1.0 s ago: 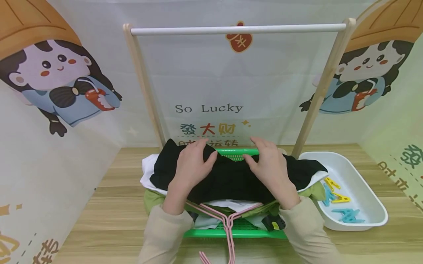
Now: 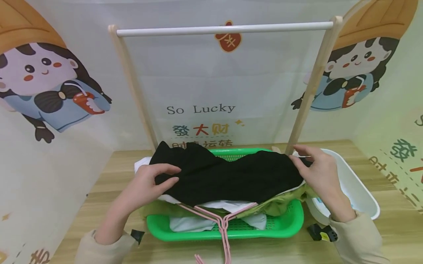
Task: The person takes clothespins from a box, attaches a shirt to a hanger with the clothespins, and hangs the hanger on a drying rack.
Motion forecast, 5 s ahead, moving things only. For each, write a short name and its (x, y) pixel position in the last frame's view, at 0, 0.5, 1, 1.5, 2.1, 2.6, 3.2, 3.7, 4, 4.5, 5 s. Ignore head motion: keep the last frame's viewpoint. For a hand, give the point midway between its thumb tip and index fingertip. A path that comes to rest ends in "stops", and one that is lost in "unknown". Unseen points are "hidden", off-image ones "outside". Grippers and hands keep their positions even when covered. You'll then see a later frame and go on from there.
black T-shirt: (227, 178) (227, 178) (227, 178) (227, 178) (228, 178) (228, 176) (228, 167) (226, 169) (227, 168) (226, 168) (257, 166)
pink hanger: (224, 221) (224, 221) (224, 221) (224, 221) (224, 221) (224, 213) (224, 173) (224, 154) (224, 150) (224, 148) (225, 147)
blue clothespin: (339, 208) (339, 208) (339, 208) (339, 208) (331, 203) (331, 197) (339, 178) (327, 164) (304, 159) (247, 163) (195, 163)
left hand: (178, 173) (168, 180) (169, 183) (169, 182) (166, 187) (163, 185) (168, 172) (168, 170) stops
right hand: (283, 151) (311, 173) (315, 198) (319, 202) (319, 204) (317, 197) (325, 181) (318, 165) (300, 160) (246, 169) (194, 167)

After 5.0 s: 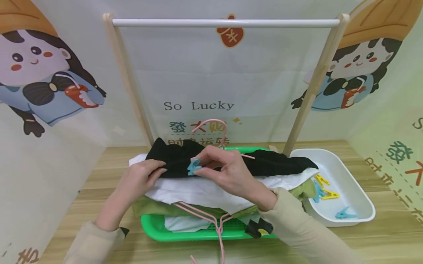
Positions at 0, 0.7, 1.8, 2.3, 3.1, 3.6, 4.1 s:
black T-shirt: (254, 166) (242, 166) (236, 166) (236, 167) (236, 166) (236, 166) (239, 167)
blue clothespin: (194, 166) (171, 160) (168, 165) (168, 164) (166, 162) (168, 163) (170, 165)
right hand: (191, 167) (168, 159) (166, 163) (164, 164) (163, 163) (164, 163) (176, 165)

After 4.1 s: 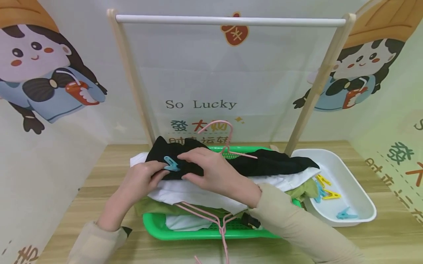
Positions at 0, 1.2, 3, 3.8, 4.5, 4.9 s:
black T-shirt: (241, 166) (229, 165) stops
blue clothespin: (346, 214) (346, 214) (336, 200) (336, 180) (326, 173) (308, 162)
right hand: (179, 164) (310, 171) (325, 196) (323, 178) (312, 170) (300, 163)

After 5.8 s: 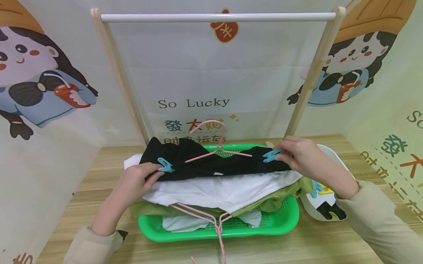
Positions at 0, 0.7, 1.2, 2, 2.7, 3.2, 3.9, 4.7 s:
black T-shirt: (222, 165) (222, 165) (222, 166) (224, 158) (241, 139) (255, 126) (262, 128) (263, 133)
pink hanger: (220, 147) (220, 147) (220, 149) (223, 128) (248, 82) (269, 43) (274, 46) (272, 58)
blue clothespin: (166, 165) (166, 165) (166, 166) (167, 146) (182, 104) (198, 75) (208, 76) (209, 84)
blue clothespin: (272, 155) (270, 156) (270, 157) (280, 142) (310, 110) (334, 81) (337, 82) (332, 96)
left hand: (162, 170) (162, 170) (162, 170) (164, 150) (176, 112) (188, 87) (189, 89) (191, 94)
right hand: (265, 154) (263, 155) (271, 161) (281, 150) (310, 122) (334, 99) (340, 99) (335, 114)

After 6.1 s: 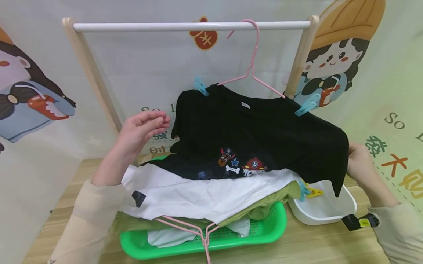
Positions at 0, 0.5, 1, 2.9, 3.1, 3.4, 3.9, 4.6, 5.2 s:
white T-shirt: (207, 197) (207, 197) (207, 197) (207, 197) (205, 197) (205, 197) (204, 193) (203, 177) (204, 176)
pink hanger: (205, 234) (205, 234) (205, 234) (205, 234) (205, 233) (205, 233) (203, 226) (202, 154) (202, 152)
yellow clothespin: (315, 193) (315, 193) (315, 193) (315, 193) (316, 191) (317, 189) (319, 186) (327, 186) (350, 179)
left hand: (165, 118) (160, 147) (146, 177) (133, 201) (133, 200) (132, 201) (133, 196) (131, 183) (131, 184)

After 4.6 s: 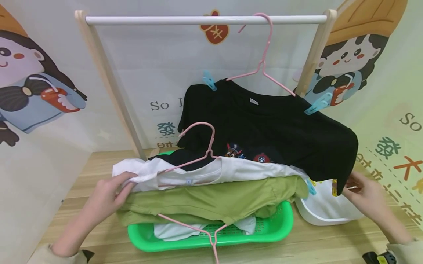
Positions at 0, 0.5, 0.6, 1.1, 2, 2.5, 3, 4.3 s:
white T-shirt: (210, 173) (211, 173) (211, 172) (210, 173) (210, 173) (211, 173) (207, 174) (220, 169)
yellow clothespin: (335, 186) (359, 181) (365, 180) (370, 186) (285, 179) (252, 175) (225, 174) (143, 166)
right hand: (323, 180) (342, 174) (348, 174) (361, 183) (283, 178) (252, 174) (226, 172) (142, 164)

